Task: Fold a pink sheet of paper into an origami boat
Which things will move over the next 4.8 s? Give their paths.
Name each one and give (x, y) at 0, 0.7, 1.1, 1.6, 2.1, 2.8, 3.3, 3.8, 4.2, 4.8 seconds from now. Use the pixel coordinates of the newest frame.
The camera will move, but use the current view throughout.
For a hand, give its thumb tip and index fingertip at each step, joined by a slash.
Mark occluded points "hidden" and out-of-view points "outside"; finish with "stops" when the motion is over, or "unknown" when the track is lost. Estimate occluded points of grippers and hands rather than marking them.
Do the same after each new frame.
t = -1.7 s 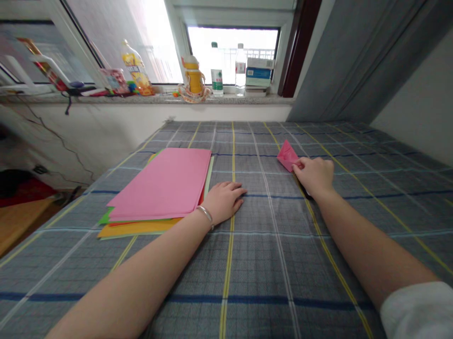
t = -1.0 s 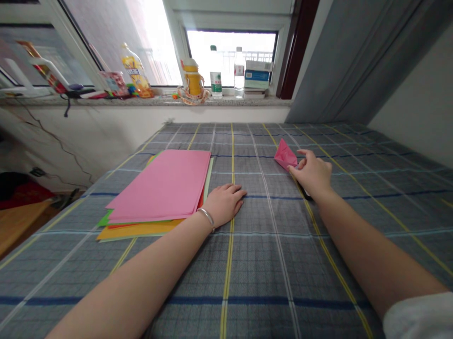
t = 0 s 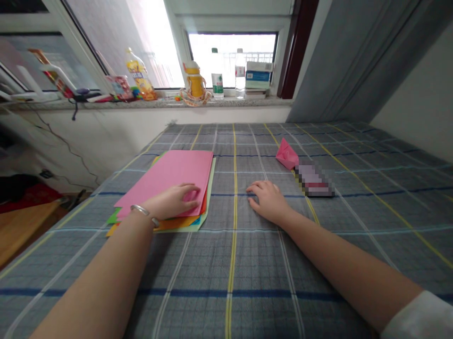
pink sheet of paper: (172, 181) (172, 181) (171, 181) (172, 181) (172, 181) (177, 180) (209, 187) (259, 198) stops
left hand: (199, 202)/(199, 190) (201, 200)/(199, 202) (199, 208)/(197, 205) (198, 209)/(200, 202) (202, 209)/(202, 202) (209, 197)/(205, 203) (237, 212)/(236, 205) (229, 208)/(238, 203) (221, 210)/(238, 202) (220, 211)/(238, 201)
right hand: (251, 199)/(247, 192) (231, 201)/(226, 198) (202, 199)/(202, 204) (205, 210)/(202, 203) (206, 210)/(203, 203) (215, 189)/(211, 198) (242, 194)/(249, 200) (288, 207)/(302, 212) (301, 208)/(293, 195) (298, 208)/(289, 210)

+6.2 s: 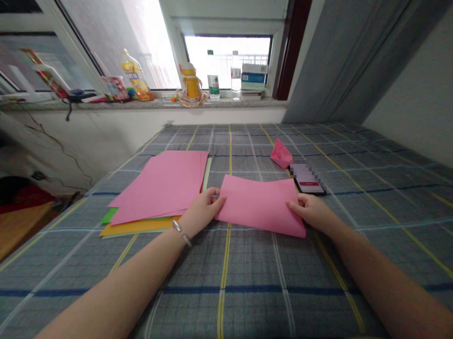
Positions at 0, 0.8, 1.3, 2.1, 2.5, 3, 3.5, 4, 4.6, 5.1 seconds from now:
left hand: (227, 197)/(225, 199) (233, 206)/(231, 187) (238, 196)/(230, 180) (227, 181)/(224, 175) (225, 180)/(222, 172) (225, 180)/(222, 173) (225, 180)/(222, 172) (225, 180)/(223, 173) (223, 182)/(224, 180) (225, 182)/(223, 183)
right hand: (286, 204)/(284, 207) (283, 207)/(284, 187) (279, 200)/(281, 192) (277, 188)/(280, 182) (282, 184)/(285, 175) (284, 182)/(286, 175) (285, 181)/(286, 175) (286, 180)/(288, 175) (281, 182)/(282, 179) (274, 183)/(272, 182)

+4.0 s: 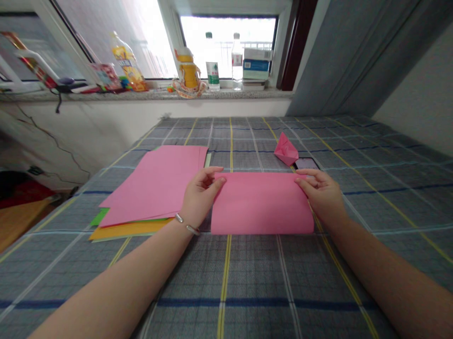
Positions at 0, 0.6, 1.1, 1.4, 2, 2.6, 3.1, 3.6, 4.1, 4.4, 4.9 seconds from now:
pink sheet of paper: (261, 202) (260, 205) (256, 199) (256, 193) (255, 194) (254, 195) (254, 198) stops
left hand: (225, 179)/(223, 171) (223, 181)/(224, 179) (225, 180)/(224, 181) (226, 178)/(224, 179) (233, 179)/(240, 175) (237, 185)/(248, 184) (248, 189)/(245, 184) (249, 197)/(244, 181) (250, 198)/(248, 181) (256, 205)/(251, 182) (256, 221)/(256, 187)
right hand: (293, 180)/(295, 174) (287, 182)/(288, 178) (279, 182)/(277, 180) (276, 176)/(276, 176) (275, 175)/(269, 172) (259, 184)/(261, 179) (250, 192)/(259, 177) (254, 191)/(259, 176) (251, 204)/(249, 179) (252, 214)/(250, 180) (259, 222)/(255, 182)

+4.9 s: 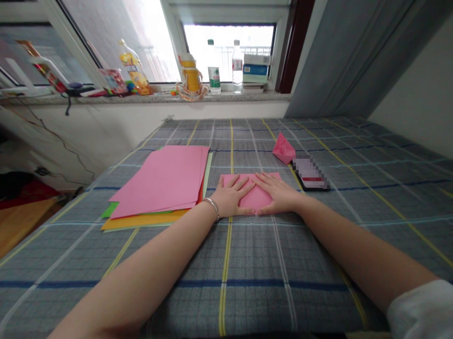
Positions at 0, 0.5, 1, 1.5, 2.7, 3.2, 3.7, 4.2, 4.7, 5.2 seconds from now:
pink sheet of paper: (254, 194) (254, 194) (254, 194) (254, 190) (252, 184) (245, 181) (244, 179) (247, 182) stops
left hand: (255, 214)/(255, 183) (246, 206)/(249, 188) (245, 205)/(249, 190) (255, 216)/(257, 206) (255, 204)/(254, 203) (248, 193)/(246, 193) (244, 190)/(243, 191) (252, 197)/(250, 197) (258, 202)/(253, 201) (255, 200)/(250, 200)
right hand: (258, 215)/(254, 178) (268, 214)/(262, 184) (272, 202)/(264, 186) (266, 216)/(259, 202) (268, 200)/(268, 203) (278, 194)/(278, 195) (286, 190)/(285, 190) (264, 200)/(265, 200) (261, 200)/(263, 203) (267, 199)/(267, 203)

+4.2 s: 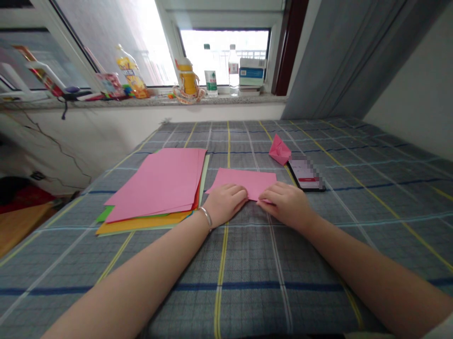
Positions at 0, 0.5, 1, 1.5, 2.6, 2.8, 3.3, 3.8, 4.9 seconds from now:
pink sheet of paper: (243, 184) (243, 184) (245, 185) (255, 185) (256, 184) (256, 184) (256, 186) (247, 183) (248, 186)
left hand: (248, 199)/(246, 198) (254, 204)/(250, 203) (251, 201)/(247, 202) (240, 196)/(237, 198) (233, 200)/(231, 195) (240, 199)/(237, 200) (247, 202)/(244, 203) (229, 198)/(228, 199) (228, 196)/(222, 185)
right hand: (260, 201)/(262, 201) (257, 202)/(259, 204) (263, 201)/(263, 205) (271, 200)/(270, 202) (276, 199)/(274, 200) (272, 199)/(268, 200) (265, 201)/(264, 203) (282, 198)/(281, 200) (281, 191)/(269, 187)

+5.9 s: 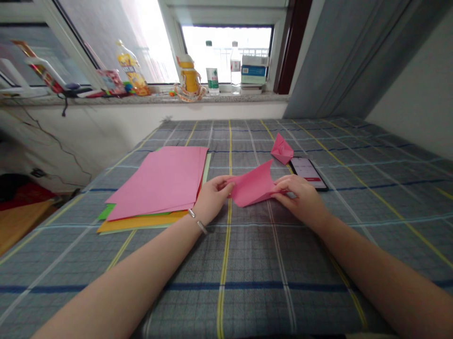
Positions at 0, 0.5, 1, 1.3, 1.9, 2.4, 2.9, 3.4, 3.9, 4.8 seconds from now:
pink sheet of paper: (253, 186) (259, 193) (260, 196) (261, 196) (261, 198) (260, 199) (260, 200) (258, 197) (260, 199) (259, 202)
left hand: (236, 184)/(239, 179) (250, 190)/(258, 187) (251, 192)/(257, 194) (242, 184)/(249, 187) (246, 186)/(248, 185) (245, 187)/(243, 177) (242, 186)/(240, 182) (239, 183)/(238, 180) (242, 184)/(240, 181) (238, 189)/(240, 189)
right hand: (273, 194)/(274, 193) (268, 189)/(267, 191) (267, 189)/(268, 186) (273, 185)/(276, 175) (273, 183)/(278, 173) (273, 183)/(274, 182) (273, 182)/(274, 182) (271, 184)/(275, 179) (275, 179)/(281, 179) (271, 188)/(271, 187)

